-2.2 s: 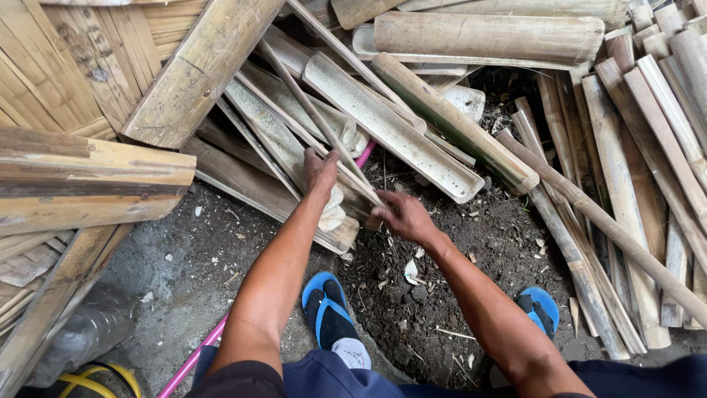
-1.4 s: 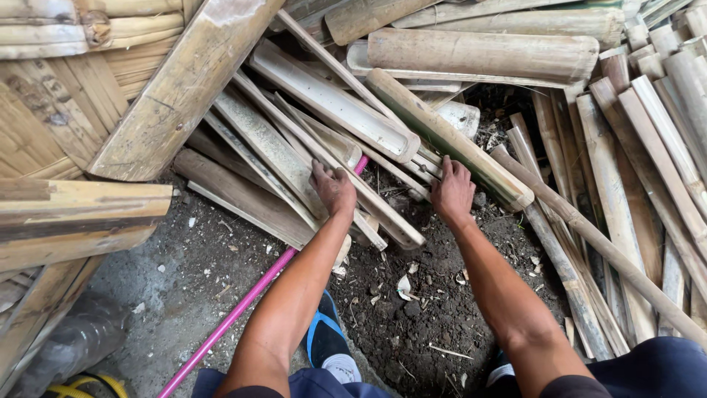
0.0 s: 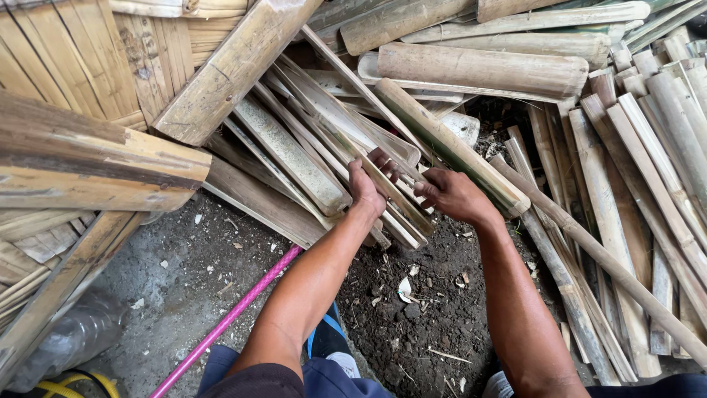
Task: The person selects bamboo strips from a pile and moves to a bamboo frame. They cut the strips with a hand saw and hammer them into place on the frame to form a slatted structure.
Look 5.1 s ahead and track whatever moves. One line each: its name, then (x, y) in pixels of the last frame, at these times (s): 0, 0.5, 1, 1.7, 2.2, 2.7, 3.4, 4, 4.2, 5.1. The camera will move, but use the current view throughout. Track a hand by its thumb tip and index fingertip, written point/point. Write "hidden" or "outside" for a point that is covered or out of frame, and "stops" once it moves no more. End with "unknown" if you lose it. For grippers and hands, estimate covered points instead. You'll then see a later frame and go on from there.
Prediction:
thin greenish bamboo strip: hidden hidden hidden hidden hidden (357, 141) (422, 174) hidden hidden hidden
left hand: (361, 158)/(384, 151) (380, 140)/(382, 135) (433, 173)/(424, 169) (358, 147)/(361, 155) (346, 177)/(349, 185) (361, 172)/(363, 177) (416, 183)/(447, 193) unknown
right hand: (416, 186)/(420, 193) (432, 183)/(443, 192) (540, 193)/(540, 207) (415, 172)/(417, 173) (414, 195)/(426, 193) (422, 185)/(414, 195) (571, 283)/(570, 284) unknown

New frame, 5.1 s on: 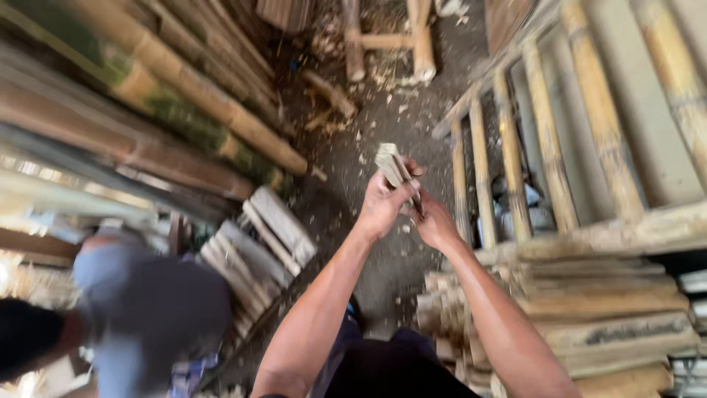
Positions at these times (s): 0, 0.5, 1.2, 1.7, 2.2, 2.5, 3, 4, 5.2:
thin greenish bamboo strip: (398, 179) (443, 44) outside outside outside outside (393, 14) (377, 22) outside
thin pale bamboo strip: (392, 177) (382, 76) outside outside outside outside (397, 30) (399, 74) (399, 74)
left hand: (414, 184)/(410, 162) (359, 80)/(357, 70) outside outside outside outside (387, 2)/(394, 5) (371, 5)/(377, 7) outside
right hand: (407, 207)/(410, 191) (441, 37)/(443, 39) outside outside outside outside outside/(390, 4) (377, 18)/(379, 22) outside

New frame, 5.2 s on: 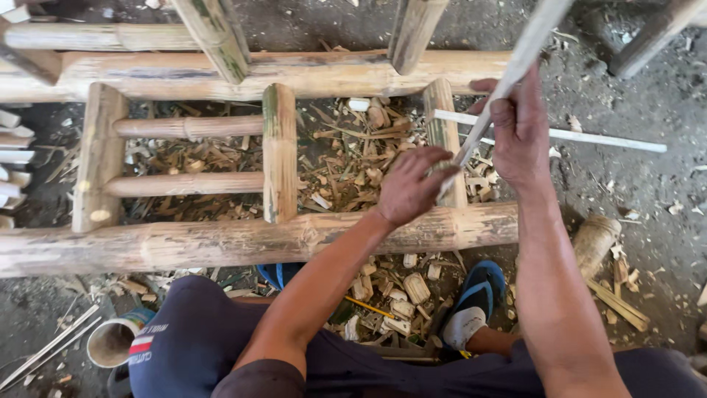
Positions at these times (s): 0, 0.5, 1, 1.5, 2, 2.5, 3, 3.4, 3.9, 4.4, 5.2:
thin greenish bamboo strip: (499, 94) (451, 112) (468, 201) (464, 205) (469, 206) (472, 207) (472, 205) (474, 203) (261, 148) (50, 347) outside
left hand: (447, 179)/(458, 167) (402, 174)/(412, 165) (399, 210)/(404, 206) (429, 206)/(424, 195) (429, 219)/(429, 199) (430, 216)/(433, 201) (434, 212)/(434, 198) (437, 212)/(441, 201) (250, 163)/(255, 134) (54, 369)/(41, 351) outside
right hand: (501, 93)/(524, 50) (444, 120)/(431, 108) (464, 203)/(459, 199) (459, 210)/(461, 204) (460, 205)/(463, 199) (459, 206)/(463, 201) (459, 205)/(463, 201) (459, 204)/(463, 201) (296, 140)/(293, 132) (143, 314)/(140, 308) outside

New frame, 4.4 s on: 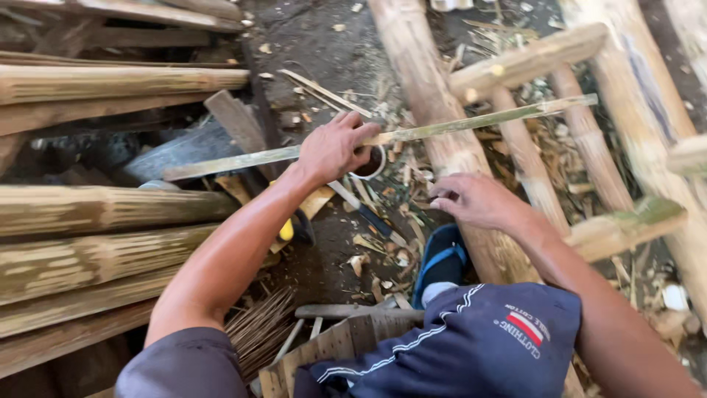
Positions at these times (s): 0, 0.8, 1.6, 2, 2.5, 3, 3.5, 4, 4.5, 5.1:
hand saw with yellow handle: (276, 210) (285, 184) outside (588, 242) (503, 213) (504, 214) (505, 178) (504, 170) (506, 178) (515, 245)
thin greenish bamboo strip: (381, 138) (391, 75) (403, 147) (466, 163) (471, 160) (460, 160) (470, 161) (472, 161) stops
left hand: (364, 149)/(375, 132) (357, 110)/(360, 88) (400, 160)/(399, 144) (462, 175)/(469, 160) (461, 171)/(472, 154) (452, 161)/(432, 169) (467, 162)/(434, 166) (468, 163)/(432, 174) stops
right hand: (434, 205)/(432, 195) (295, 241)/(287, 224) outside (573, 319)/(584, 315) (503, 291)/(512, 288) (496, 297)/(501, 289) (497, 260)/(502, 252) (495, 244)/(499, 239) (500, 261)/(506, 250) (521, 336)/(529, 314)

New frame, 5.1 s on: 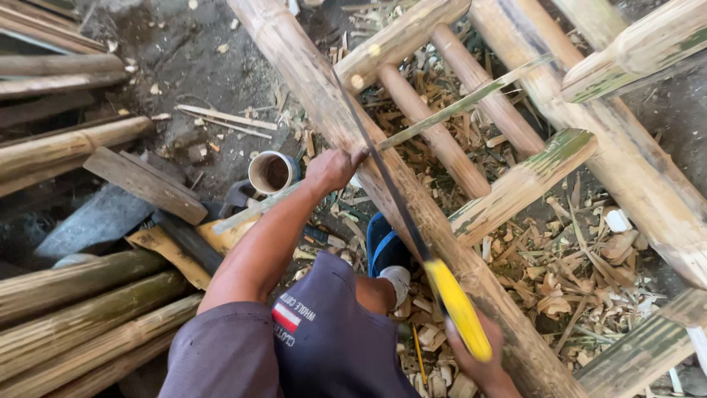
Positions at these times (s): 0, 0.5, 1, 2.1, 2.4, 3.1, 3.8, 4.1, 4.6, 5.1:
hand saw with yellow handle: (411, 227) (398, 197) (399, 208) (367, 149) (411, 169) (387, 190) (396, 206) (369, 153) (419, 196) (389, 203)
thin greenish bamboo strip: (378, 147) (377, 146) (365, 131) (288, 190) (324, 181) (291, 183) (289, 184) (287, 178) (300, 126) (306, 164)
left hand: (365, 153)/(344, 174) (368, 154)/(345, 172) (352, 133)/(332, 158) (359, 147)/(340, 168) (357, 163)/(358, 168) (362, 151)/(349, 167) (356, 143)/(363, 139) (350, 144)/(356, 137) (256, 118)/(259, 114) (332, 166)/(341, 179)
right hand: (448, 315)/(450, 291) (424, 281)/(426, 273) (434, 292)/(437, 284) (399, 224)/(402, 216) (430, 258)/(437, 241) (419, 275)/(417, 264) (430, 299)/(432, 286) (401, 221)/(404, 214) (447, 294)/(446, 291) (415, 290)/(417, 278)

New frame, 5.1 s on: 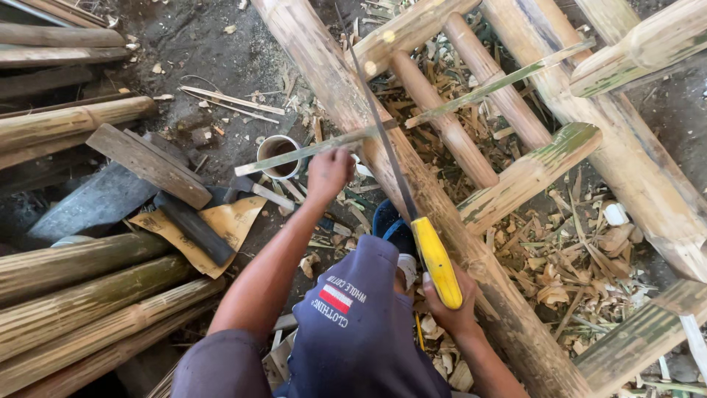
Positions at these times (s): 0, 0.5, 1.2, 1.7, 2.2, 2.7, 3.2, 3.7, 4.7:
hand saw with yellow handle: (403, 188) (406, 197) (405, 171) (396, 139) (413, 184) (404, 152) (403, 172) (410, 206) (420, 216)
thin greenish bamboo strip: (316, 148) (310, 156) (312, 157) (317, 166) (320, 170) (332, 171) (370, 137) (367, 135) (368, 132)
left hand: (343, 151)/(349, 165) (366, 139)/(358, 152) (380, 127)/(350, 138) (386, 145)/(352, 165) (387, 143)/(365, 148) (336, 163)/(337, 174) (363, 138)/(360, 155) (373, 132)/(348, 148) (372, 129)/(347, 144)
right hand: (427, 274)/(429, 262) (427, 277)/(431, 268) (428, 256)/(430, 248) (421, 223)/(423, 215) (436, 258)/(439, 238) (430, 226)/(433, 215) (426, 245)/(427, 236) (444, 292)/(447, 275) (451, 300)/(455, 273)

